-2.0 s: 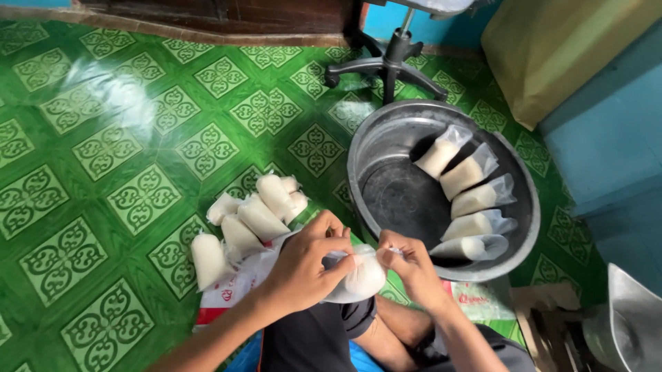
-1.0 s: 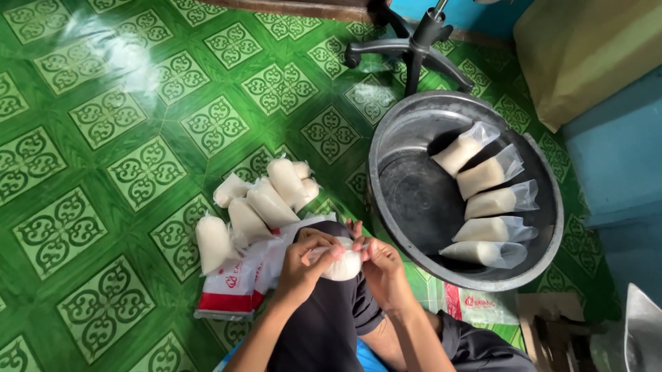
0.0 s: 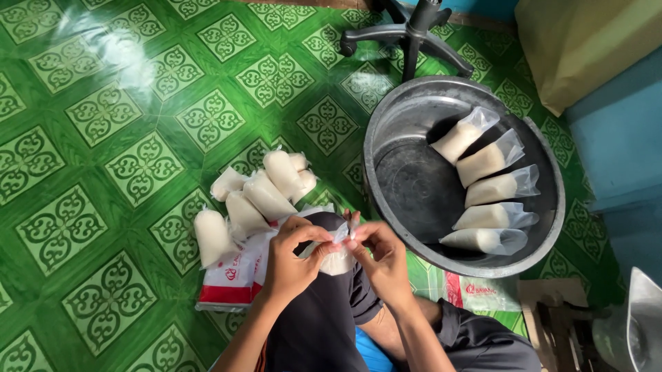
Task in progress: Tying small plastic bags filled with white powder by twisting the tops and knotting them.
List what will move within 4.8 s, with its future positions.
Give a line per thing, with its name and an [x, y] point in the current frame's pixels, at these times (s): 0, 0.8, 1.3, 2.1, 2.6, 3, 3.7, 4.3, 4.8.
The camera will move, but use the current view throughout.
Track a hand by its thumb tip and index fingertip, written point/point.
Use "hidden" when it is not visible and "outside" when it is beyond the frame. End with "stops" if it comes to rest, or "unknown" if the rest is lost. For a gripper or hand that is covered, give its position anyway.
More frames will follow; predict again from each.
left hand: [337, 242]/[331, 238] [345, 248]/[342, 245] [331, 246]/[324, 244] [346, 254]/[345, 239] [334, 244]/[324, 251] [331, 257]/[319, 248] [334, 249]/[331, 256] [319, 248]/[314, 263] [321, 253]/[323, 261]
right hand: [349, 240]/[352, 238] [348, 244]/[344, 245] [353, 251]/[337, 250] [343, 261]/[350, 262] [358, 255]/[356, 257] [354, 255]/[352, 251] [342, 254]/[340, 254] [365, 254]/[354, 259] [352, 248]/[358, 261]

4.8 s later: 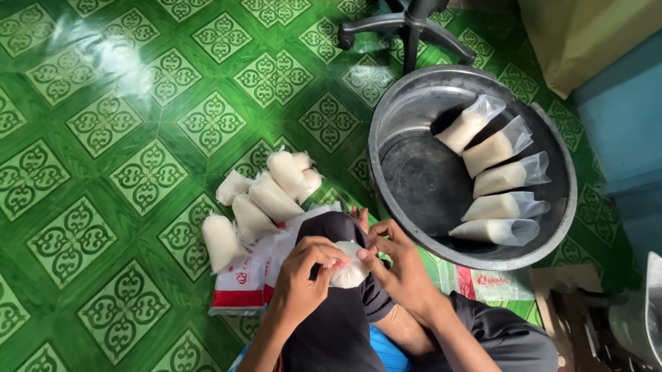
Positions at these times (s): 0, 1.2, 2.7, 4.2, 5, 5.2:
left hand: [330, 259]/[333, 267] [339, 260]/[352, 265] [357, 272]/[348, 267] [348, 267]/[345, 273] [332, 254]/[337, 257] [340, 252]/[341, 253]
right hand: [361, 252]/[368, 264] [357, 257]/[354, 249] [363, 273]/[361, 273] [362, 281]/[365, 277] [377, 269]/[371, 275] [374, 268]/[370, 267]

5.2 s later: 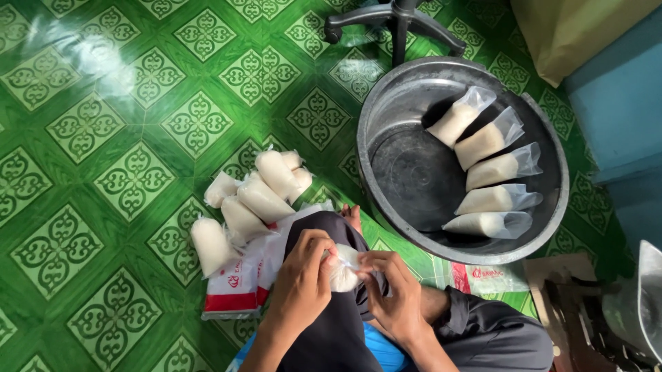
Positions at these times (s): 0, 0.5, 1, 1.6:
left hand: [330, 255]/[331, 256] [344, 258]/[339, 264] [323, 259]/[332, 265] [328, 266]/[333, 265]
right hand: [366, 271]/[361, 269] [353, 272]/[355, 276] [359, 279]/[353, 291] [337, 315]/[358, 248]

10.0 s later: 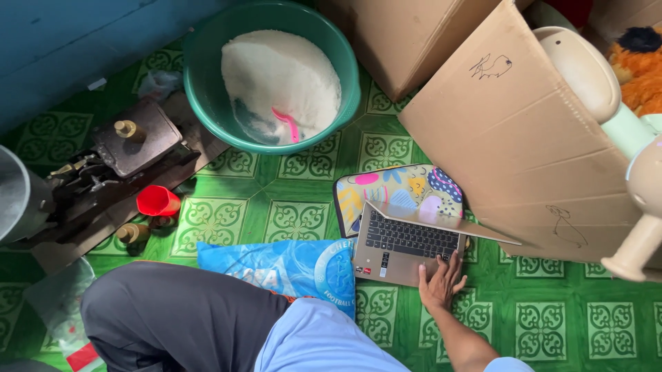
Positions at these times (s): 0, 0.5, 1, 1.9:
right hand: [422, 268]/[439, 258] [425, 258]/[438, 254] [249, 269]/[251, 279] outside

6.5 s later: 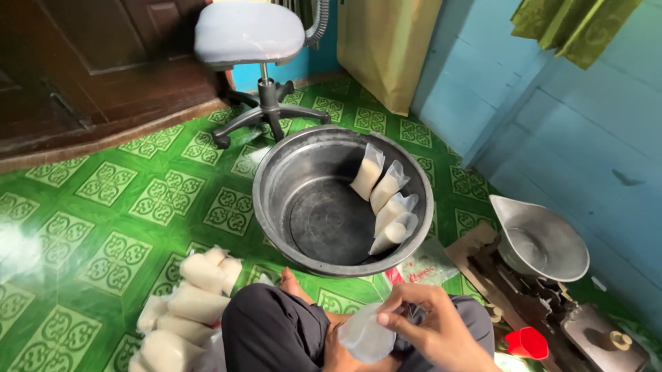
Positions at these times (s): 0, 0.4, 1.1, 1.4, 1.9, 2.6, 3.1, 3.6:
small plastic bag of white powder: [367, 333] [323, 354] [265, 344] [254, 321] [251, 321] [244, 326] [265, 341] [298, 347]
left hand: [364, 360]/[360, 353] [290, 365]/[293, 339] [247, 338]/[243, 339] [240, 321]/[238, 322] [242, 321]/[237, 322] [244, 339]/[198, 307] [290, 361]/[275, 310] [324, 363]/[312, 321]
right hand: [373, 313]/[386, 324] [332, 340]/[345, 343] [279, 326]/[288, 327] [276, 314]/[282, 309] [267, 320]/[262, 294] [259, 305]/[260, 307] [275, 319]/[276, 323] [316, 322]/[320, 327]

